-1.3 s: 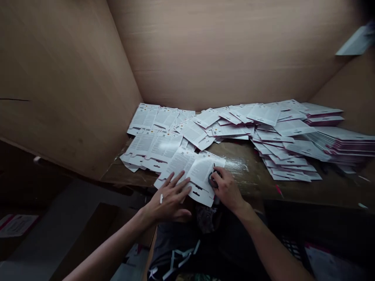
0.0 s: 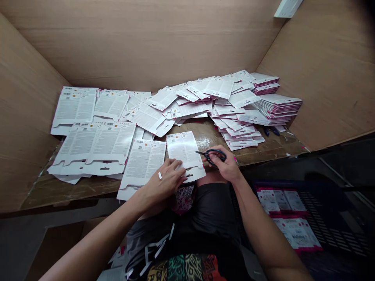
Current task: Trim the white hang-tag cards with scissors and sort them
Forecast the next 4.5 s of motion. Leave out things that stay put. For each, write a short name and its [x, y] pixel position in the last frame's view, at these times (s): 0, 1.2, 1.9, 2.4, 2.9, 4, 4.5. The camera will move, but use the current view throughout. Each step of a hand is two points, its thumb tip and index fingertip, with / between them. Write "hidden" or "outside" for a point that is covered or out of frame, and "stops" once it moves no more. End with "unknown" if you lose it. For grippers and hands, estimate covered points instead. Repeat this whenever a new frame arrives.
dark-handled scissors: [213, 155] [205, 155] [217, 161] [216, 184] [215, 208] [197, 199] [204, 172]
white hang-tag card: [185, 155] [185, 159] [191, 163] [210, 126] [233, 82] stops
white hang-tag card: [142, 168] [142, 168] [142, 168] [154, 180] [178, 174] [181, 161] [179, 162]
left hand: [185, 177]/[184, 175] [193, 191]/[185, 177] [193, 196]/[201, 184] [154, 188]/[163, 163] [182, 193]/[183, 159] [187, 168]/[187, 166] [181, 169]/[187, 160]
right hand: [206, 158]/[205, 158] [200, 160]/[199, 161] [205, 173]/[213, 168] unknown

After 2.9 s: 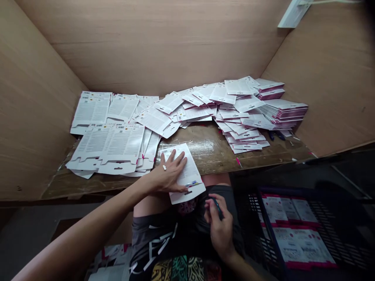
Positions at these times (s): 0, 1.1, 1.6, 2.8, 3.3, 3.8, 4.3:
dark-handled scissors: [217, 208] [200, 198] [207, 172] [200, 155] [201, 174] [204, 166] [246, 98]
white hang-tag card: [183, 173] [186, 161] [184, 162] [183, 161] [183, 161] [184, 164] [212, 93]
left hand: [186, 191]/[187, 160] [191, 168]/[192, 166] [186, 169]/[191, 161] [187, 178]/[190, 181] [185, 190]/[178, 179] [179, 185]/[188, 175] [131, 160]/[114, 143]
right hand: [209, 202]/[205, 202] [193, 191]/[193, 197] [202, 173]/[200, 175] [197, 157]/[192, 154] [194, 188]/[198, 179] [196, 168]/[198, 166] [231, 97]/[240, 102]

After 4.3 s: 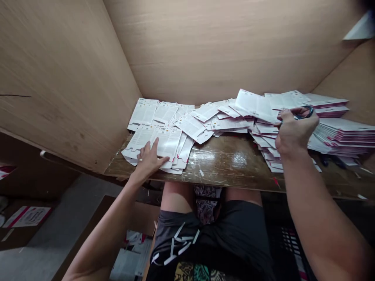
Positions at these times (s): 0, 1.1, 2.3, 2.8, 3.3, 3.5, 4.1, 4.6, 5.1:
dark-handled scissors: [301, 114] [236, 186] [233, 180] [232, 179] [230, 188] [229, 186] [229, 186] [247, 190] [298, 115]
white hang-tag card: [164, 146] [213, 166] [217, 169] [217, 169] [214, 173] [214, 173] [214, 166] [220, 176] [259, 100]
white hang-tag card: hidden [184, 149] [184, 149] [184, 149] [184, 149] [184, 149] [184, 149] [184, 149] [176, 162]
left hand: [170, 157]/[160, 140] [216, 189]/[215, 172] [223, 180]/[222, 182] [220, 175]/[218, 179] [215, 183]/[217, 180] [214, 185]/[211, 186] [208, 182]/[210, 181] [210, 194]/[220, 189] [174, 178]/[171, 163]
right hand: [281, 111]/[292, 117] [233, 185]/[229, 189] [229, 183]/[225, 178] [228, 183]/[226, 179] [218, 202]/[224, 187] [218, 203]/[222, 185] [221, 189]/[223, 185] [233, 187]/[241, 193] [288, 98]/[292, 109]

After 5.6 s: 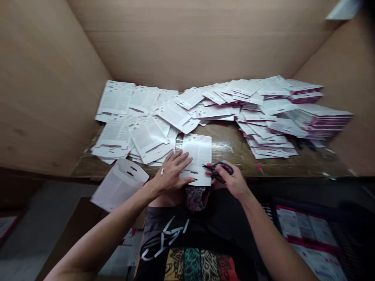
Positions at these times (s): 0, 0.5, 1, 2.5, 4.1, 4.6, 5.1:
dark-handled scissors: [218, 169] [219, 168] [225, 176] [213, 176] hidden [279, 122] [251, 167]
white hang-tag card: [196, 159] [195, 157] [201, 159] [195, 161] hidden [259, 82] [259, 82]
white hang-tag card: [119, 186] [126, 202] [126, 202] [126, 202] [123, 207] [132, 201] [148, 192]
left hand: [194, 179]/[193, 159] [171, 172]/[181, 167] [198, 165]/[204, 161] [196, 191]/[196, 172] [130, 207]/[127, 205] unknown
right hand: [218, 167]/[216, 170] [216, 164]/[216, 166] [223, 171]/[222, 176] [203, 184]/[207, 178] unknown

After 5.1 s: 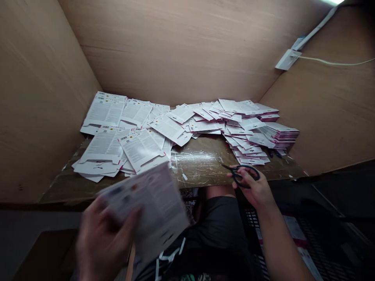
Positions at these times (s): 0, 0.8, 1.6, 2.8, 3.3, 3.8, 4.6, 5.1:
dark-handled scissors: [242, 174] [227, 179] [224, 167] [228, 185] [265, 121] [223, 184] [218, 174] [210, 173]
white hang-tag card: [149, 211] [200, 166] [202, 167] [203, 176] [236, 105] [246, 107] stops
white hang-tag card: [144, 151] [144, 151] [144, 151] [144, 151] [156, 158] [195, 169] [196, 170] [193, 171]
left hand: [152, 197]/[134, 176] [195, 173]/[203, 168] [206, 175]/[207, 177] [200, 201]/[207, 191] [163, 175]/[155, 159] [203, 196]/[200, 172] [200, 181]/[200, 181] [214, 227]/[213, 228]
right hand: [242, 172]/[240, 172] [225, 178]/[220, 182] [222, 167]/[216, 166] [215, 189]/[220, 187] [260, 112]/[254, 117] [219, 185]/[213, 187] [216, 176]/[210, 169] [209, 177]/[204, 175]

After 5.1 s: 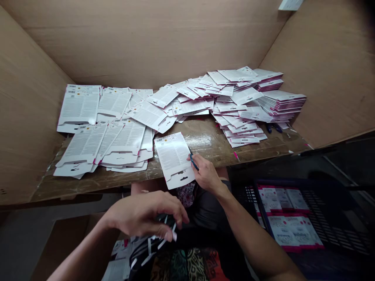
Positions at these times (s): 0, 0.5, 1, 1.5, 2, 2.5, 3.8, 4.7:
dark-handled scissors: [193, 160] [195, 160] [216, 160] [230, 132] [209, 168] [210, 159] [205, 154] [200, 164]
white hang-tag card: [174, 160] [175, 154] [190, 158] [224, 77] stops
white hang-tag card: [152, 116] [152, 116] [152, 116] [175, 144] [181, 156] stops
left hand: [183, 218]/[185, 218] [173, 173]/[177, 166] [177, 182]/[183, 169] [167, 166]/[180, 155] [190, 185]/[188, 168] [190, 178]/[187, 170] [188, 225]/[187, 227] [187, 184]/[184, 176]
right hand: [192, 164]/[187, 162] [188, 167]/[191, 164] [201, 163]/[210, 159] [223, 129]/[218, 132] [205, 170]/[199, 173] [205, 162]/[200, 163] [200, 154]/[196, 154] [196, 176]/[195, 168]

